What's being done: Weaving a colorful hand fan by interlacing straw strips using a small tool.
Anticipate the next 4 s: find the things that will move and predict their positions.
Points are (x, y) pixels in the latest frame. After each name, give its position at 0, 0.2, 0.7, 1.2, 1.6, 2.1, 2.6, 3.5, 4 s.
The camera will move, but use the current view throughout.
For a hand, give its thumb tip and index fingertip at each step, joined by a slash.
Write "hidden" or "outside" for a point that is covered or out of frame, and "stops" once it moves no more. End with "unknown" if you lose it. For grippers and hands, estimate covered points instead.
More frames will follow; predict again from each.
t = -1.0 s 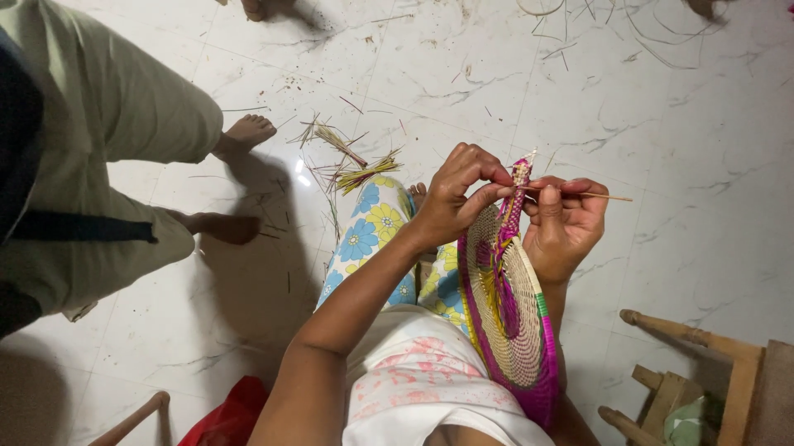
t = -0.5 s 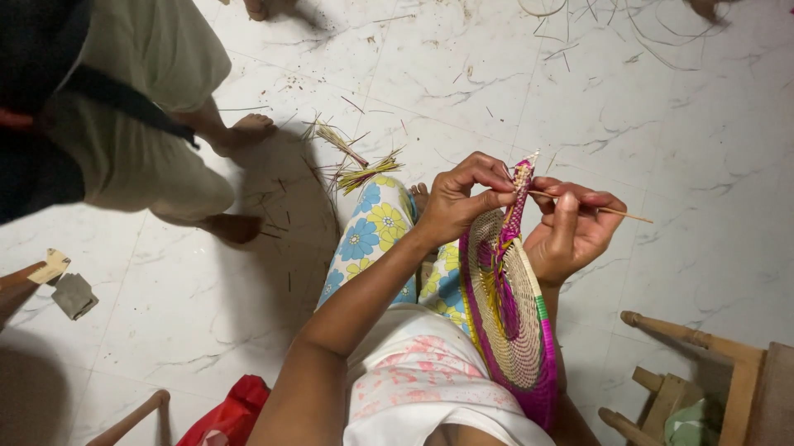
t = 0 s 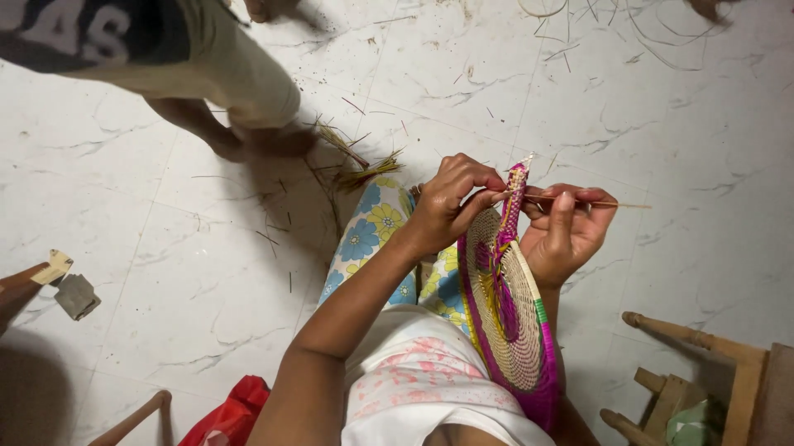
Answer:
thin stick weaving tool: (586, 202) (594, 203) (562, 196) (563, 197) (567, 196) (562, 196) (559, 195) hidden hidden
right hand: (570, 196)/(583, 196) (581, 200)/(585, 199) (539, 198)/(550, 194) (537, 198)/(549, 197) (541, 197)/(552, 198) (535, 196)/(547, 197) (532, 196)/(544, 197) (502, 196)/(528, 185) (503, 186)/(516, 189)

